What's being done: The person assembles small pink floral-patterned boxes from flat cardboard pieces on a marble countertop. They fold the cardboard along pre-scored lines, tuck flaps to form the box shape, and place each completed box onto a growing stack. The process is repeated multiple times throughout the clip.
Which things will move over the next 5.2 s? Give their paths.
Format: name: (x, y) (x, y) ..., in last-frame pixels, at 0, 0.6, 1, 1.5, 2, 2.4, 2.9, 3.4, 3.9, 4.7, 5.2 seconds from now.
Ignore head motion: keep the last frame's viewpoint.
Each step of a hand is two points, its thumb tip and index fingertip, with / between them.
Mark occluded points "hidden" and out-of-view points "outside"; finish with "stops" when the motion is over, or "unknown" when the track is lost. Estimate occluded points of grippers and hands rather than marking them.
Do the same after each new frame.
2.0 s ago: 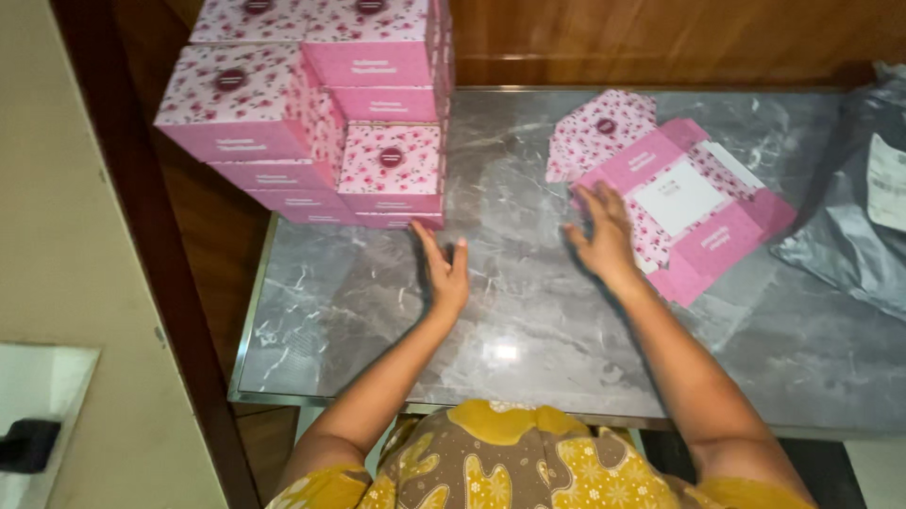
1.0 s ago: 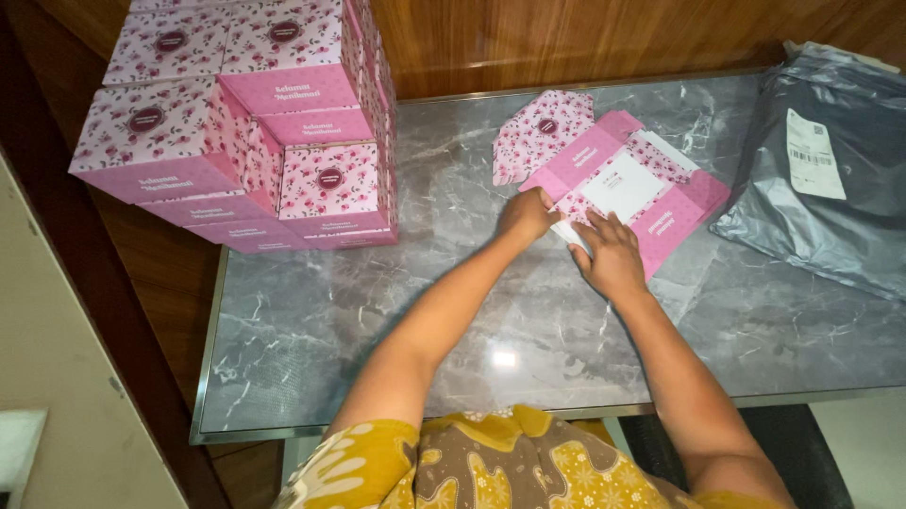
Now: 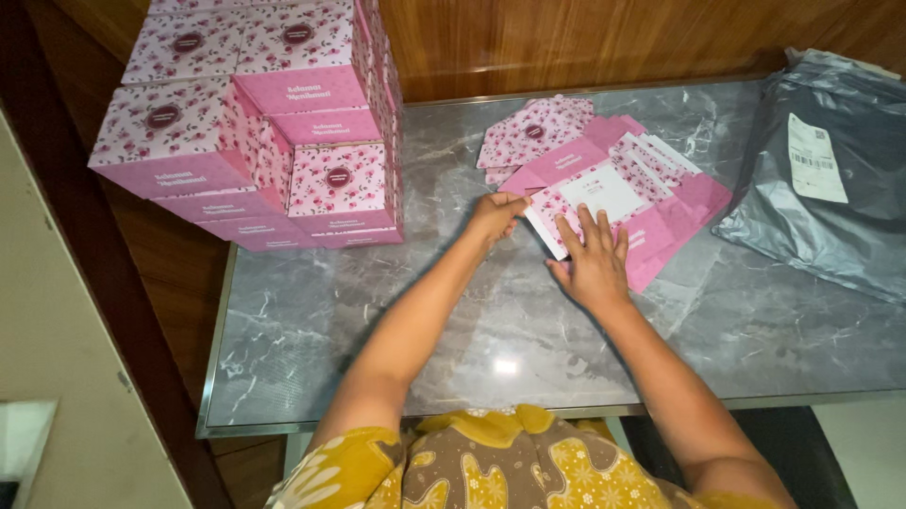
pink floral cardboard box: (592, 191) (633, 147) (620, 152) (624, 142) (573, 173) (517, 229) (518, 225) (516, 245) (506, 250) (516, 257) (560, 227)
left hand: (527, 202)/(526, 207) (523, 218)/(526, 204) (525, 225)/(528, 192) (530, 240)/(533, 211) (440, 195)/(477, 182) (413, 250)/(461, 237) (525, 292)/(505, 235) (525, 316)/(513, 266) (436, 229)/(424, 212) (470, 272)/(483, 247) (525, 251)/(516, 248)
right hand: (548, 267)/(560, 217) (668, 150)/(671, 124) (652, 169)/(649, 145) (653, 147)/(649, 127) (664, 204)/(646, 190) (550, 266)/(567, 232) (532, 279)/(525, 252) (571, 254)/(622, 233) (573, 243)/(628, 227) (608, 253)/(629, 220) (638, 319)/(636, 299)

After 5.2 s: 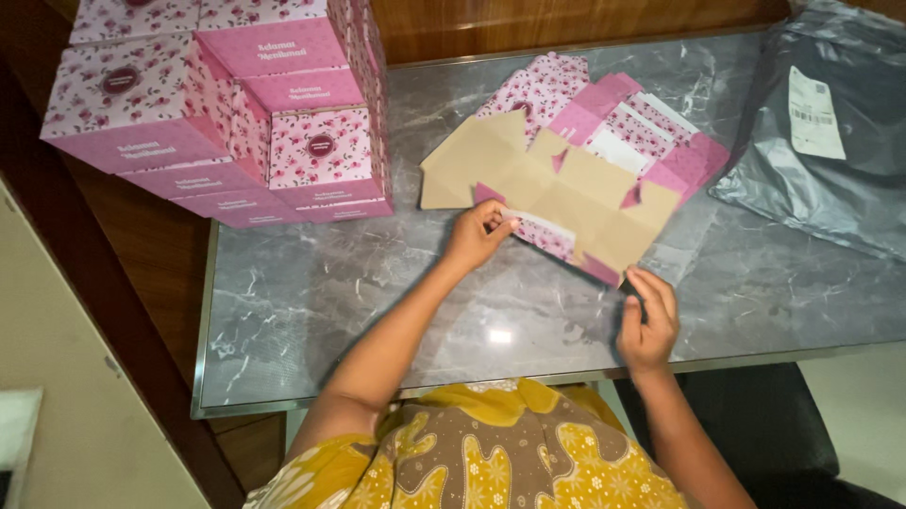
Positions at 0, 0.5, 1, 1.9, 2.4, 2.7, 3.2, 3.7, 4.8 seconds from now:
pink floral cardboard box: (552, 198) (531, 192) (522, 189) (510, 220) (488, 234) (496, 230) (501, 215) (525, 180) (533, 181)
left hand: (516, 224)/(507, 221) (537, 215)/(534, 209) (538, 222)/(539, 218) (516, 268)/(518, 271) (520, 224)/(533, 237) (520, 230)/(521, 236) (537, 227)/(535, 234) (563, 224)/(578, 230) (502, 250)/(495, 242)
right hand: (631, 292)/(630, 271) (609, 260)/(609, 244) (586, 240)/(598, 231) (602, 217)/(599, 203) (583, 255)/(570, 243) (613, 241)/(606, 230) (586, 256)/(578, 243) (570, 256)/(572, 236) (570, 225)/(567, 216)

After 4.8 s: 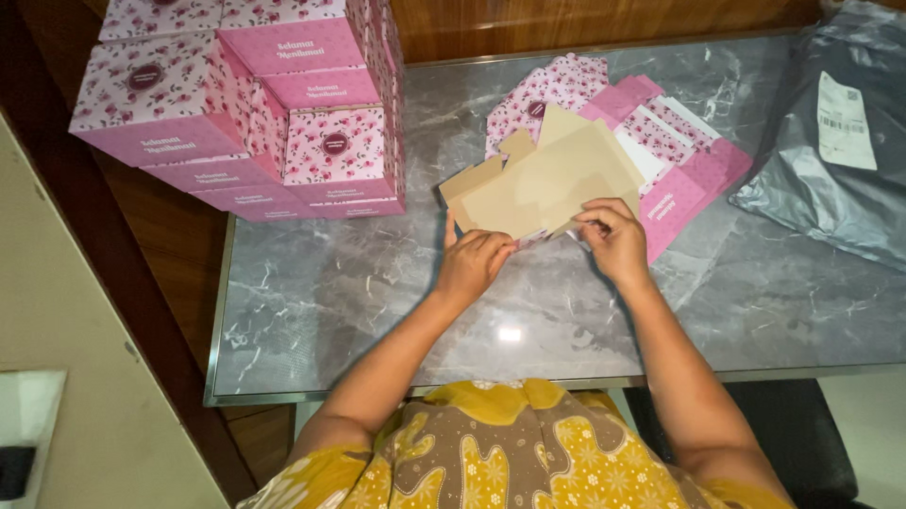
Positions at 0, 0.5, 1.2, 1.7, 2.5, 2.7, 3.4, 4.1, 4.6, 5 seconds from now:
pink floral cardboard box: (545, 181) (553, 182) (539, 182) (543, 176) (505, 201) (508, 202) (518, 203) (517, 202) (514, 219) (508, 256)
left hand: (512, 249)/(505, 242) (510, 254)/(508, 245) (516, 256)/(508, 238) (522, 237)/(513, 214) (476, 210)/(487, 190) (478, 212)/(493, 197) (487, 216)/(503, 198) (517, 234)/(535, 219) (455, 272)/(438, 226) (463, 270)/(435, 215)
right hand: (582, 226)/(579, 217) (551, 234)/(556, 233) (537, 247)/(534, 243) (533, 241)/(530, 227) (552, 245)/(536, 224) (560, 226)/(549, 223) (558, 227)/(558, 233) (549, 221)/(550, 215) (562, 265)/(549, 242) (563, 259)/(560, 233)

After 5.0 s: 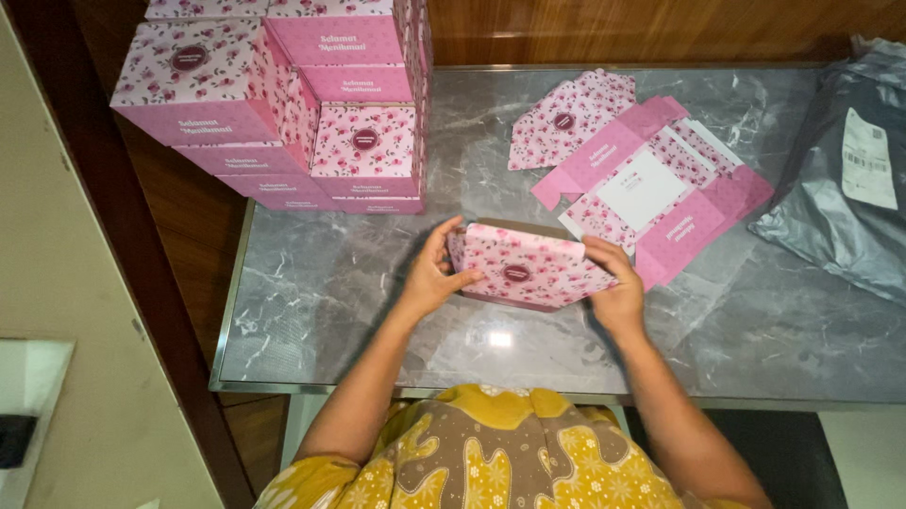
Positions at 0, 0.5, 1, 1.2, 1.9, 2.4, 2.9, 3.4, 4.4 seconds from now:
pink floral cardboard box: (527, 266) (535, 268) (522, 274) (522, 272) (525, 269) (521, 267) (534, 265) (554, 255) (491, 242)
left hand: (480, 276)/(457, 219) (483, 279)/(461, 241) (479, 277)/(474, 245) (477, 277)/(472, 246) (476, 274)/(477, 250) (471, 266)/(476, 259) (496, 278)/(491, 247) (521, 304)/(502, 235) (466, 285)/(466, 248)
right hand: (581, 274)/(581, 248) (607, 281)/(611, 256) (570, 288)/(563, 270) (565, 288)/(565, 264) (564, 288)/(573, 259) (556, 290)/(567, 259) (564, 287)/(572, 261) (591, 289)/(605, 253) (532, 293)/(570, 264)

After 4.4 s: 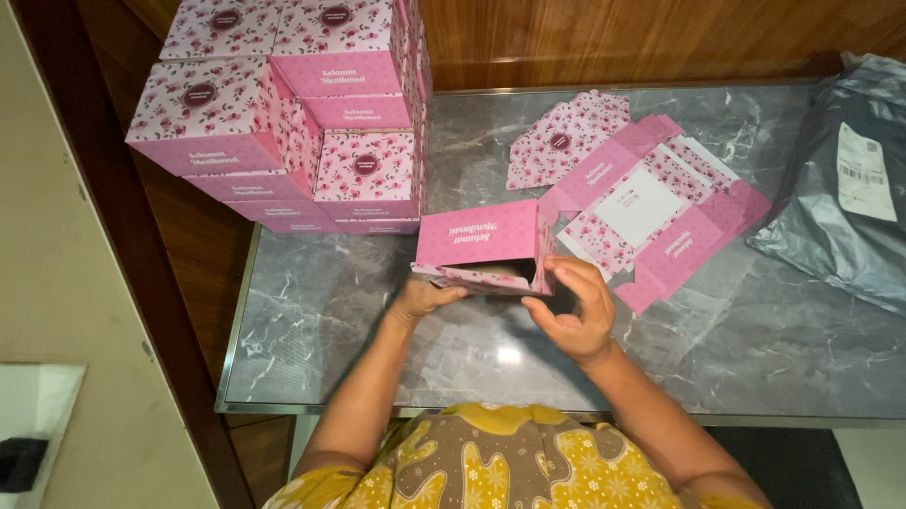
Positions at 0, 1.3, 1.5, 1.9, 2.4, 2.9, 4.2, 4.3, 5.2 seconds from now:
pink floral cardboard box: (484, 249) (504, 250) (505, 251) (509, 251) (513, 265) (447, 178) (348, 134) stops
left hand: (463, 292)/(461, 256) (466, 256)/(463, 217) (468, 254)/(463, 216) (473, 256)/(463, 221) (482, 267)/(463, 229) (374, 236)/(344, 196) (398, 227)/(310, 216) (421, 244)/(351, 220) (554, 185)/(544, 181)
right hand: (524, 297)/(559, 267) (548, 270)/(562, 227) (548, 269)/(562, 227) (559, 260)/(562, 228) (550, 263)/(562, 232) (502, 176)/(489, 163) (482, 197)/(501, 152) (525, 215)/(544, 167) (570, 257)/(590, 212)

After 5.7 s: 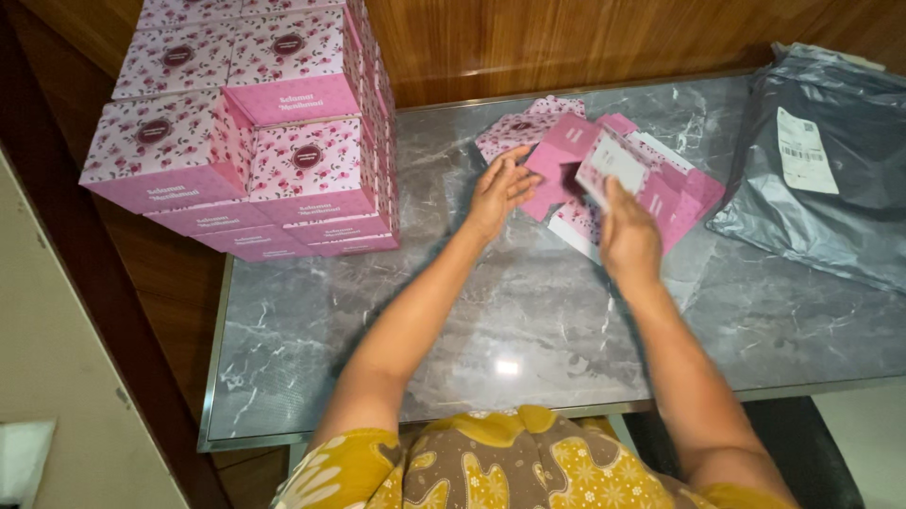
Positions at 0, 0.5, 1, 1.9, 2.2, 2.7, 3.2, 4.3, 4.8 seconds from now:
pink floral cardboard box blank: (609, 167) (576, 161) (521, 220) (502, 225) (503, 221) (507, 249) (505, 247) (499, 242) (504, 231)
left hand: (509, 164)/(524, 154) (466, 218)/(466, 181) (425, 257)/(441, 234) (459, 252)/(453, 212) (523, 262)/(498, 215) (470, 264)/(470, 234) (426, 229)/(407, 219) (480, 188)/(461, 168) (464, 205)/(434, 179)
right hand: (605, 210)/(612, 177) (661, 176)/(641, 167) (587, 245)/(577, 240) (491, 286)/(492, 250) (539, 253)/(541, 226) (551, 238)/(599, 206) (546, 224)/(566, 194) (498, 209)/(517, 170) (554, 204)/(574, 170)

